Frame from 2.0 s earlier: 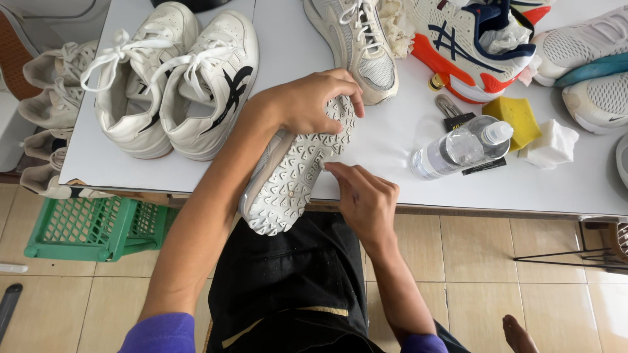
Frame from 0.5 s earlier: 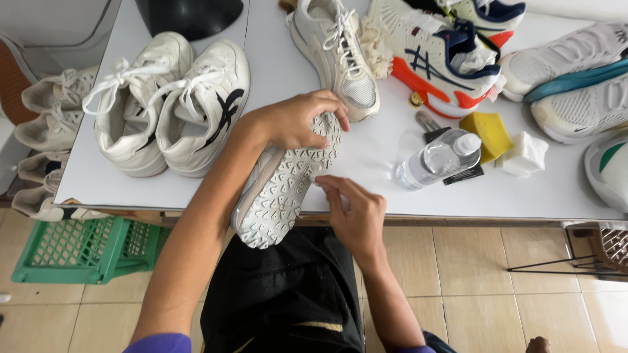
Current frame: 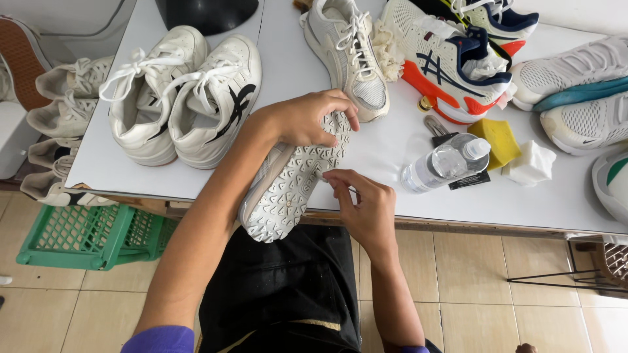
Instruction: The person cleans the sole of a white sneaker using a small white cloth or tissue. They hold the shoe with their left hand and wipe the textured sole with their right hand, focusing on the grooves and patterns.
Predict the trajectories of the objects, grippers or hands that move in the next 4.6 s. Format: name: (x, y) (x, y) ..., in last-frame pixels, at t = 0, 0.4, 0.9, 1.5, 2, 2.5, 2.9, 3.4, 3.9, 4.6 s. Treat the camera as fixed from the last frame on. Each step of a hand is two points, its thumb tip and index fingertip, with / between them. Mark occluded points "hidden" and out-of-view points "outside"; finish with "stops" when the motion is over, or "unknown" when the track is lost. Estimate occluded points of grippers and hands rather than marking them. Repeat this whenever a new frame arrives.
small white cloth wad: (322, 176) (319, 174) (318, 174) (319, 174) (322, 171) (322, 171) (338, 207) (325, 175) (321, 176) (319, 176)
right hand: (336, 179)/(325, 177) (333, 177)/(324, 177) (331, 177)/(323, 178) (332, 180)/(322, 177) (334, 180)/(322, 175) (332, 181)/(322, 175) (346, 216)/(343, 209) (340, 181)/(329, 176) (335, 178)/(326, 178) (333, 175)/(325, 177)

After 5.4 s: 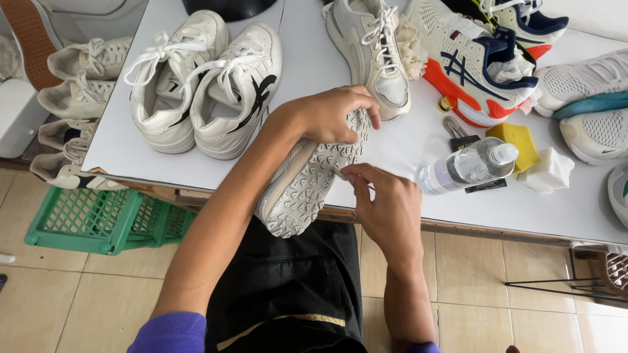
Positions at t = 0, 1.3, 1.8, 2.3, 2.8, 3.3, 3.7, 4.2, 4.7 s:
right hand: (353, 173)/(344, 173) (355, 174)/(344, 174) (363, 180)/(351, 177) (365, 179)/(353, 180) (357, 175)/(349, 173) (363, 180)/(350, 176) (351, 183)/(346, 181) (362, 179)/(350, 175) (355, 175)/(345, 171)

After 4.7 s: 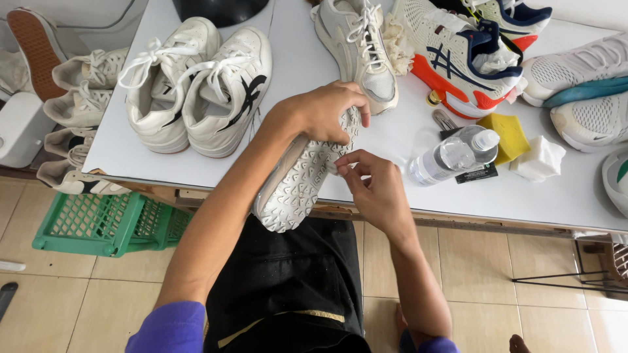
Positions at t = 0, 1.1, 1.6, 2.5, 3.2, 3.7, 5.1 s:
small white cloth wad: (333, 167) (332, 167) (329, 167) (326, 164) (351, 159) (384, 230) (329, 166)
right hand: (345, 168)/(336, 165) (345, 171)/(335, 166) (342, 171)/(333, 166) (340, 167)/(329, 165) (364, 162)/(356, 158) (386, 232)/(386, 233) (347, 168)/(334, 164)

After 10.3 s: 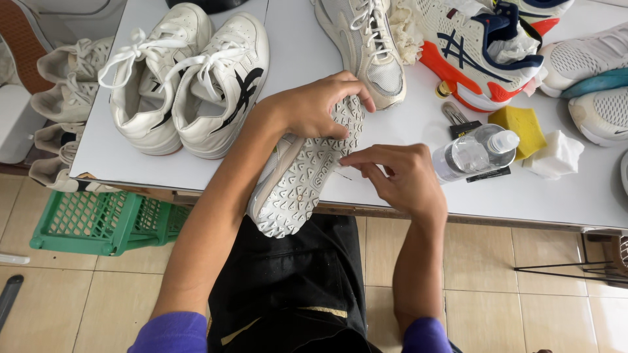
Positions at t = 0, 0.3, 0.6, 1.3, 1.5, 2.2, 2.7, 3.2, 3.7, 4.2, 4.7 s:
small white cloth wad: (338, 162) (333, 146) hidden hidden hidden (381, 129) (376, 127) (380, 133) (379, 133) (377, 141) (375, 141)
left hand: (343, 137)/(371, 113) (348, 140)/(374, 114) (347, 145)/(372, 114) (339, 145)/(367, 115) (342, 148)/(367, 114) (383, 118)/(389, 119) (380, 132)/(378, 122) (379, 144)/(382, 126) (377, 147)/(377, 135) (375, 151)/(376, 142) (372, 150)/(373, 141)
right hand: (357, 159)/(344, 163) (344, 150)/(336, 149) (333, 150)/(333, 154) (334, 149)/(333, 155) (334, 147)/(335, 154) (396, 131)/(382, 136) (383, 133)/(380, 133) (377, 136)/(376, 134) (384, 136)/(380, 134) (380, 139)/(378, 137) (378, 142)/(378, 140)

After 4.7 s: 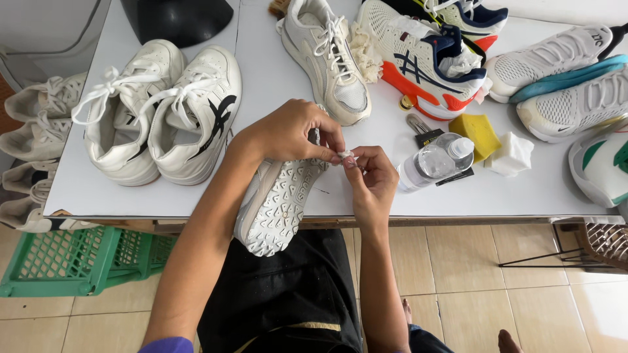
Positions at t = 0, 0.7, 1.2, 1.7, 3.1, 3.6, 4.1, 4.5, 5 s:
thin metal pick: hidden hidden hidden hidden (353, 153) (348, 152) (353, 172) (360, 180) (361, 181)
left hand: (343, 165)/(343, 156) (343, 163)/(343, 156) (345, 159)/(342, 153) (347, 157)/(343, 152) (335, 153)/(343, 145) (340, 146)/(344, 142) (342, 158)/(340, 149) (344, 164)/(343, 153) (359, 129)/(354, 139)
right hand: (348, 156)/(348, 154) (348, 155)/(348, 155) (344, 156)/(348, 154) (358, 153)/(352, 153) (365, 151)/(360, 148) (351, 156)/(357, 152) (331, 165)/(355, 150) (350, 162)/(348, 158) (347, 163)/(345, 160)

